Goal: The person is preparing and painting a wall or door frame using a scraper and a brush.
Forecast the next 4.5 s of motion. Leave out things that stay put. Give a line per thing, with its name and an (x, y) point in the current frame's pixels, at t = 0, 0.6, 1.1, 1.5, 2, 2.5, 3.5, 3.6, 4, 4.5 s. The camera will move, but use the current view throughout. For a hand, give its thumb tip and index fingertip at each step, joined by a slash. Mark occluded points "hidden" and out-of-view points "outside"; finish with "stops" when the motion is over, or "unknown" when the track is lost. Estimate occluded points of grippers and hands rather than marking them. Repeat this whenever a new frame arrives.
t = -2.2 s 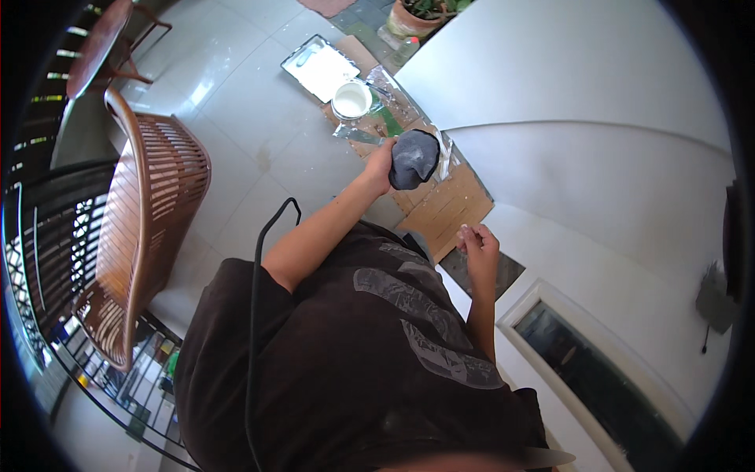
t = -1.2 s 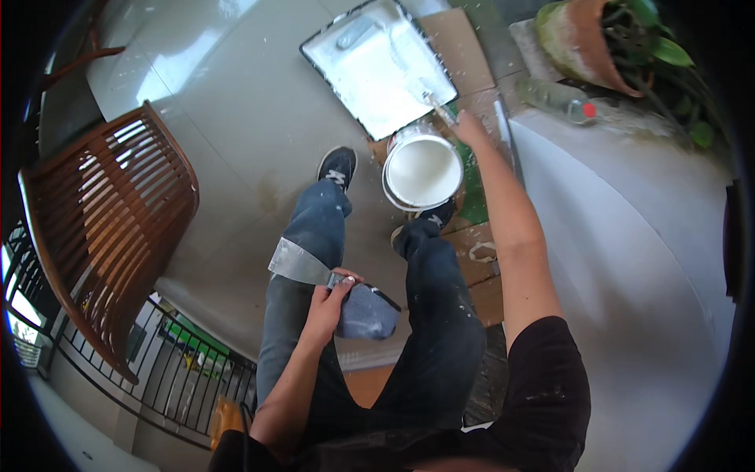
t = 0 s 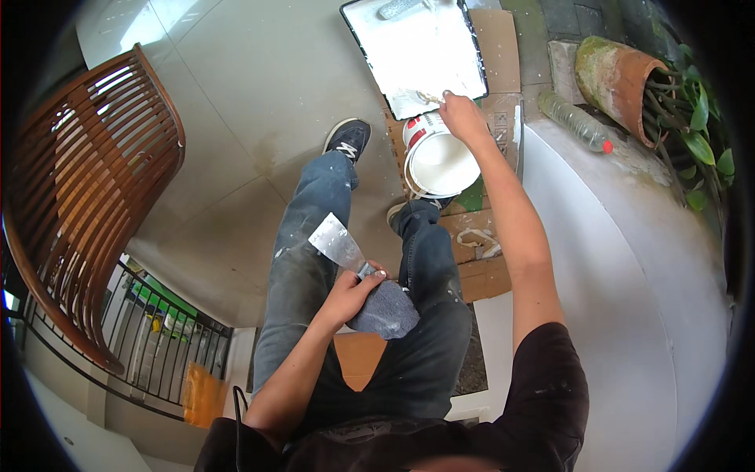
wooden-handled paintbrush: (429, 98) (555, 275) outside outside outside outside stops
metal scraper: (344, 250) (359, 244) (465, 242) (522, 324) (517, 370) (513, 371) (461, 364) (462, 364) (464, 360) (472, 362)
dark gray plastic container: (385, 310) (389, 312) (382, 273) (464, 331) (477, 371) (468, 368) (428, 366) (429, 366) (429, 363) (436, 364)
left hand: (382, 272)/(387, 277) (389, 279)/(388, 282) (430, 276)/(419, 249) (495, 338)/(487, 321) (491, 380)/(483, 367) (490, 372)/(480, 366) (449, 371)/(443, 361) (449, 372)/(442, 361) (452, 368)/(444, 358) (458, 369)/(448, 360)
right hand: (447, 104)/(449, 103) (551, 345)/(569, 332) outside outside outside outside outside outside stops

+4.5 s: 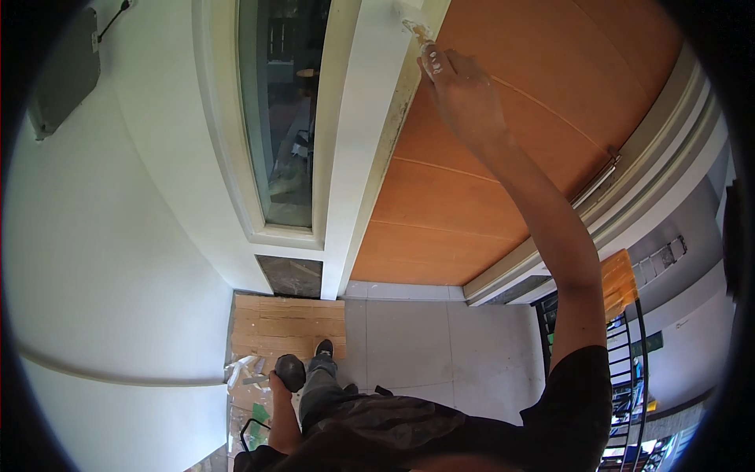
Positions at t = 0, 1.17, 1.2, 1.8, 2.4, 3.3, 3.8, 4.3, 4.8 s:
wooden-handled paintbrush: (419, 34) (430, 29) (428, 26) (413, 77) (446, 50) outside (417, 25) (397, 54) (413, 23)
metal scraper: (260, 379) (232, 369) (233, 367) (231, 345) (241, 315) (272, 327) (273, 323) (261, 323) (254, 331)
dark gray plastic container: (290, 373) (266, 367) (267, 366) (267, 349) (277, 320) (306, 320) (308, 320) (295, 323) (289, 329)
left hand: (272, 367)/(281, 366) (247, 360)/(258, 358) (248, 358)/(259, 356) (249, 340)/(257, 342) (259, 309)/(268, 312) (287, 315)/(297, 313) (289, 314)/(298, 314) (277, 314)/(285, 315) (269, 322)/(279, 323)
right hand: (426, 68)/(433, 52) (432, 74)/(439, 54) (429, 72)/(435, 50) (420, 121)/(421, 101) (472, 66)/(473, 44) (476, 9)/outside (429, 59)/(427, 42) (413, 95)/(401, 81) (449, 51)/(447, 26)

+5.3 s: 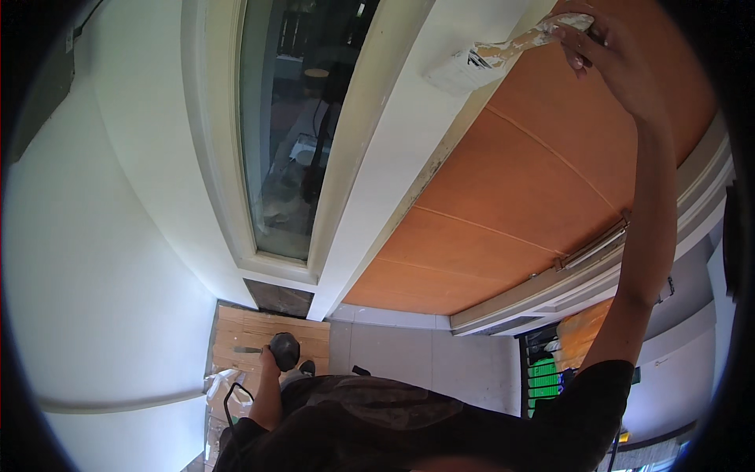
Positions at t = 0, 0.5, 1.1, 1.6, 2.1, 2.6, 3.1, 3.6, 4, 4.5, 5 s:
wooden-handled paintbrush: (498, 53) (512, 32) (495, 67) (504, 18) (507, 24) (493, 73) (531, 21) (477, 71) (511, 40) (492, 76) (478, 78)
right hand: (565, 33)/(559, 30) (576, 5)/(574, 13) (546, 28)/(544, 37) outside outside/(573, 1) (539, 40)/(527, 31) outside (530, 33)/(527, 43) (582, 15)/(577, 19) (543, 53)/(540, 54) (541, 69)/(522, 59)

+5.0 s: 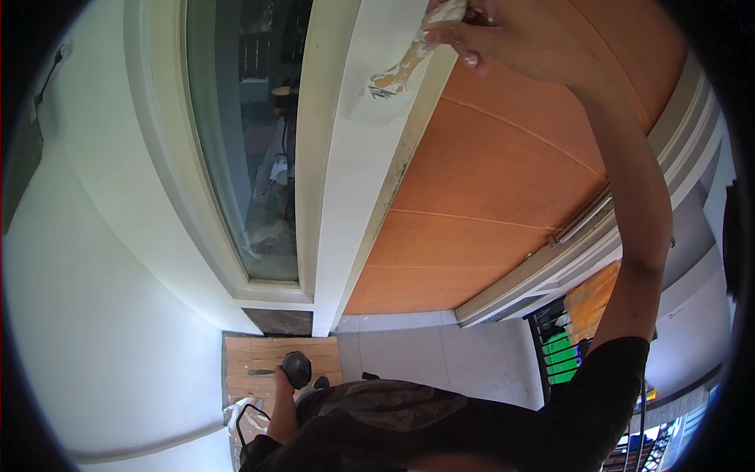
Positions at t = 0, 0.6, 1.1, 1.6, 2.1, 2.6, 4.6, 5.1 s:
wooden-handled paintbrush: (398, 76) outside (398, 36) (474, 11) outside hidden hidden outside
right hand: (463, 47)/(444, 41) outside outside/(455, 2) unknown

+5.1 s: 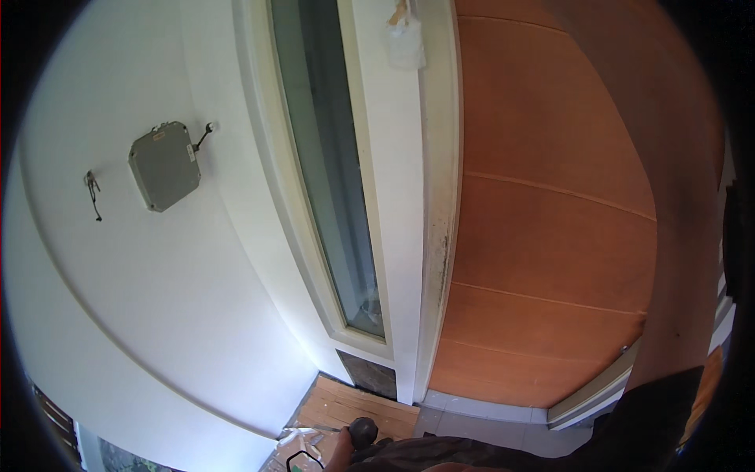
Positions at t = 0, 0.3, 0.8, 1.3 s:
wooden-handled paintbrush: (401, 21) (400, 12) (444, 364) (474, 409)
metal scraper: hidden hidden (304, 437) (322, 433)
dark gray plastic container: hidden hidden (345, 443) (359, 449)
right hand: outside outside (464, 367)/(464, 367) (487, 404)/(488, 405)

